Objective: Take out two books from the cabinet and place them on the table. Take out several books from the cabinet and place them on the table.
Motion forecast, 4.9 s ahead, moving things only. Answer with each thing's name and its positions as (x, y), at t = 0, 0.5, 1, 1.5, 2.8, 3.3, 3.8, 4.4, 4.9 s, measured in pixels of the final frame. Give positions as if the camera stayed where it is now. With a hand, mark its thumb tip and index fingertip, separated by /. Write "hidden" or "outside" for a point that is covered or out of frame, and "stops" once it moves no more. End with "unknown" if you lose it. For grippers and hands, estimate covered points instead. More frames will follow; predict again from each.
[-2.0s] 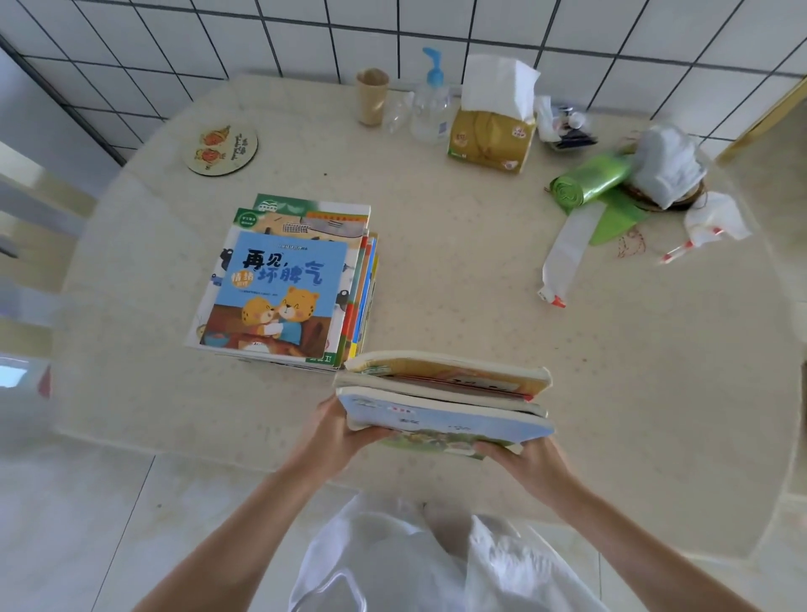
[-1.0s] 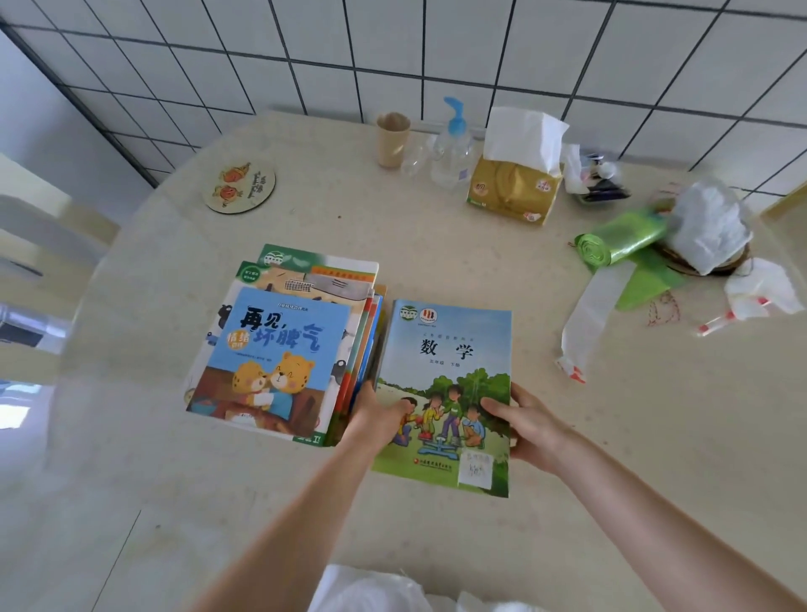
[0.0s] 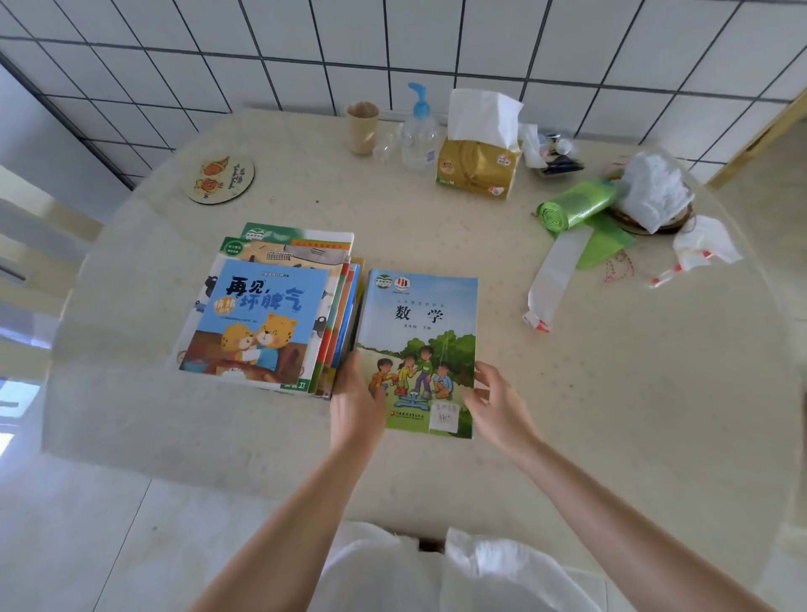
left hand: (377, 385)/(354, 349) (375, 438)/(373, 402) (329, 476)/(343, 455) outside unknown
right hand: (463, 389)/(471, 364) (459, 451)/(464, 420) (406, 533)/(415, 509) outside unknown

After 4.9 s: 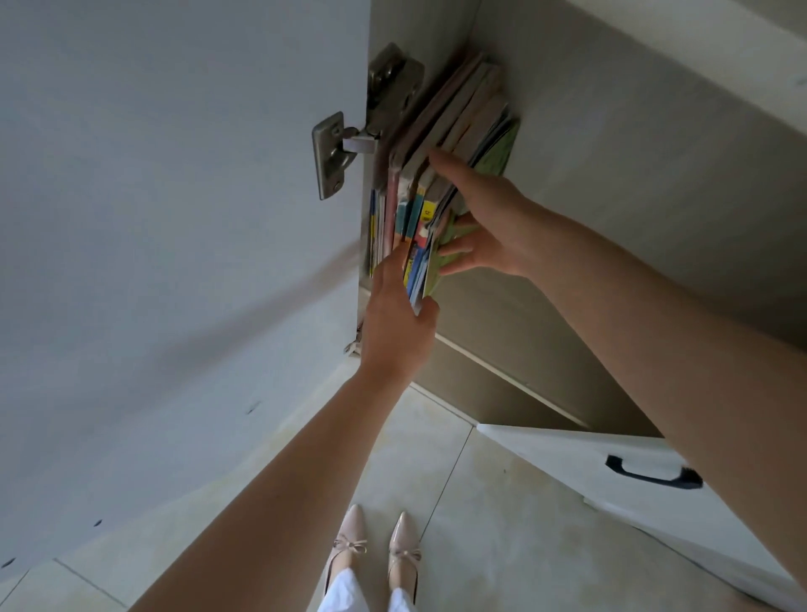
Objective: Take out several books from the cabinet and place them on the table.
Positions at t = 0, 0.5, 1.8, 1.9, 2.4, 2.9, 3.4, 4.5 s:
stack of books with green picture-book cover: (451, 202) (466, 213) (457, 247) (453, 256) (437, 295) (429, 312) (433, 453) hidden
left hand: (424, 297)/(405, 238) (441, 305)/(429, 250) (429, 334)/(412, 327) (422, 345)/(399, 343) unknown
right hand: (428, 163)/(445, 194) (418, 147)/(432, 198) (497, 252)/(482, 266) (505, 294)/(498, 267) (476, 312)/(495, 245) (480, 357)/(481, 318) (555, 523)/(511, 463) unknown

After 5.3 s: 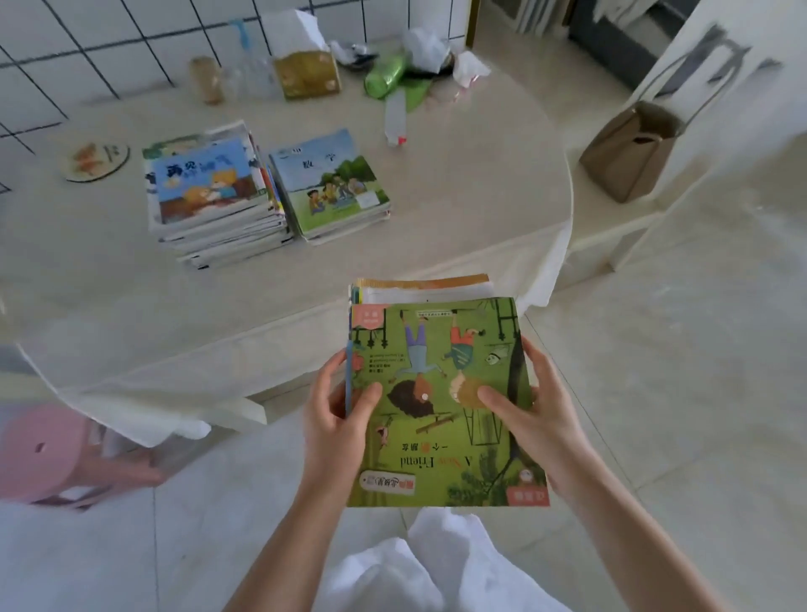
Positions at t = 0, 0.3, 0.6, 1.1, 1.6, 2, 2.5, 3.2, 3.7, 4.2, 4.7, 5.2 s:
stack of books with green picture-book cover: (441, 397) (412, 310) (371, 257) (347, 204) (343, 196) (339, 213) (347, 227) (355, 186) (336, 170) (337, 176) (331, 174) (328, 175)
left hand: (379, 386)/(356, 351) (350, 309)/(326, 288) (314, 254)/(286, 238) (303, 212)/(280, 186) (307, 219)/(278, 178) (306, 217)/(277, 174) (310, 232)/(292, 208) (314, 177)/(314, 182) (292, 156)/(286, 170) (306, 162)/(272, 165) (306, 164)/(268, 154) (318, 169)/(278, 150)
right hand: (479, 390)/(514, 336) (440, 290)/(443, 280) (393, 236)/(396, 231) (372, 197)/(371, 173) (375, 201)/(377, 187) (374, 218)/(373, 195) (372, 201)/(377, 202) (380, 141)/(375, 154) (348, 121)/(366, 158) (353, 141)/(362, 139) (344, 152)/(350, 122) (371, 144)/(371, 127)

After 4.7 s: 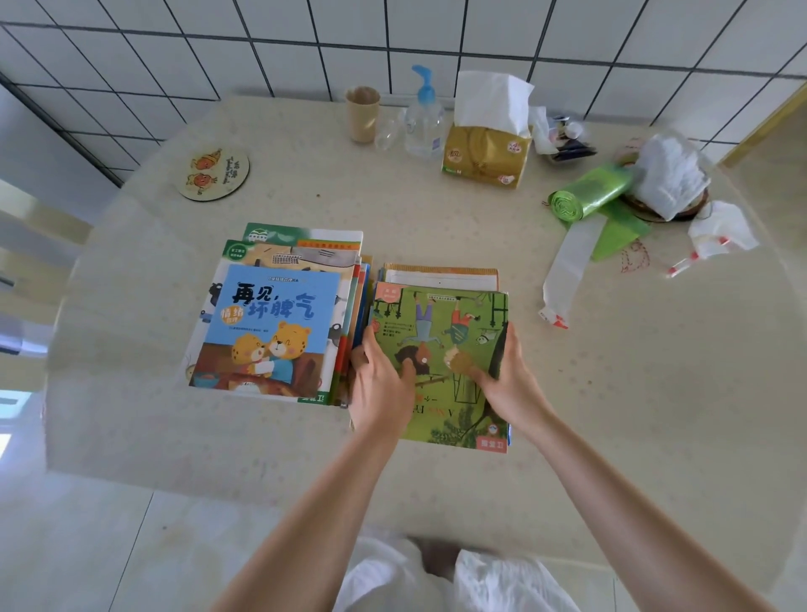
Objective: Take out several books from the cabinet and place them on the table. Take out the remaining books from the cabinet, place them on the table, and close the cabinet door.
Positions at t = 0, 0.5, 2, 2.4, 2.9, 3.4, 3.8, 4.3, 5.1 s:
left hand: (405, 357)/(366, 319) (414, 386)/(375, 335) outside outside outside unknown
right hand: (465, 363)/(497, 314) (507, 382)/(522, 341) outside outside unknown

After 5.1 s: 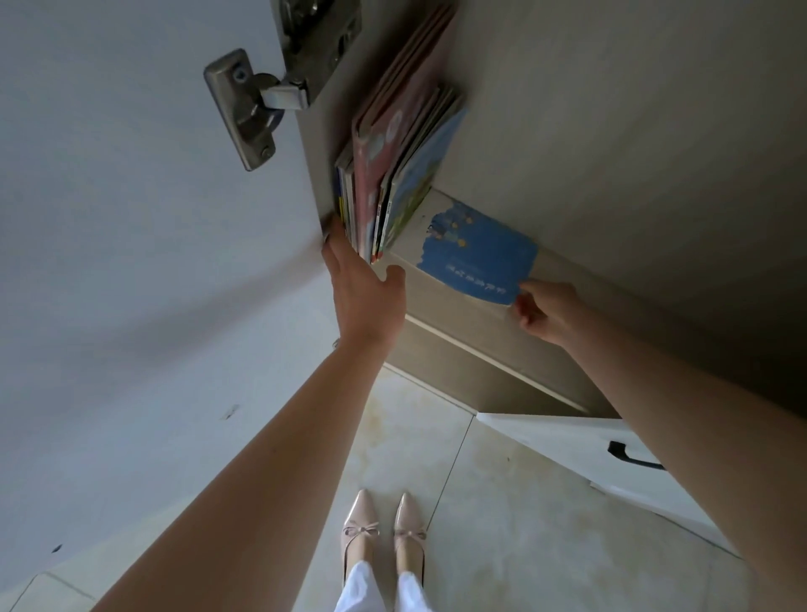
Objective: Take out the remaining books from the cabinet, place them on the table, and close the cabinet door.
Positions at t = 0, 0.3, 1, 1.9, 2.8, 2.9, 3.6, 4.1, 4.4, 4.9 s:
stack of books with red English textbook: (393, 151) (403, 151) (430, 157) (442, 222) (432, 261) (434, 263) (378, 237) (276, 454) outside hidden
small blue and white booklet: (469, 250) (465, 238) (438, 215) (448, 279) (446, 301) (446, 303) (426, 374) outside outside hidden
left hand: (390, 271)/(341, 216) (388, 253)/(346, 209) (423, 253)/(372, 198) (406, 307)/(388, 293) (396, 332)/(375, 291) (397, 332)/(374, 292) (360, 406)/(309, 370) outside unknown
right hand: (515, 287)/(522, 289) (498, 266)/(504, 261) (421, 195)/(417, 193) (420, 285)/(458, 283) (475, 301)/(469, 243) (476, 301)/(469, 250) (491, 366)/(482, 319) outside unknown

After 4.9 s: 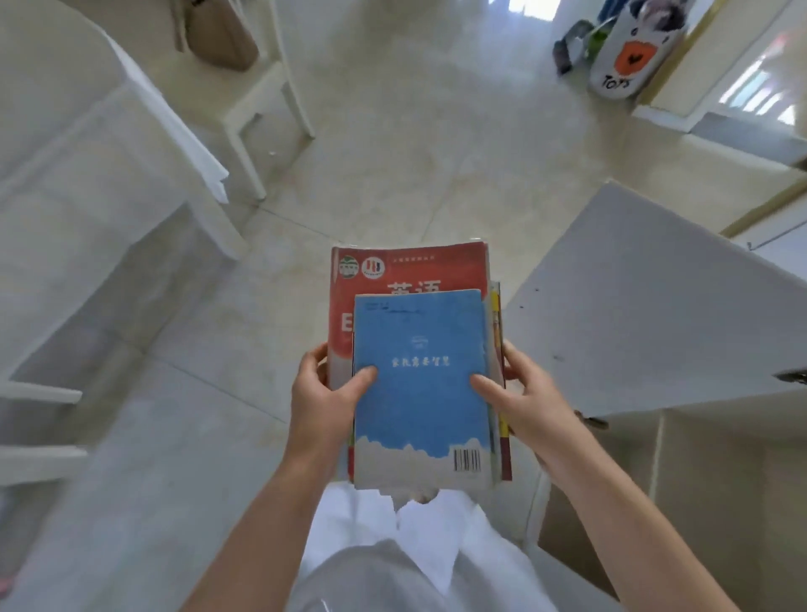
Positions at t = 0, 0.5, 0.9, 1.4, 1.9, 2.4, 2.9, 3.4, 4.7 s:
stack of books with red English textbook: (410, 280) (41, 291) outside outside outside outside outside outside outside
small blue and white booklet: (421, 389) (107, 387) outside outside outside outside outside outside outside
left hand: (373, 364)/(343, 342) (33, 383)/(4, 383) outside outside outside outside outside outside outside
right hand: (472, 363)/(480, 331) (152, 340)/(154, 314) outside outside outside outside outside outside outside

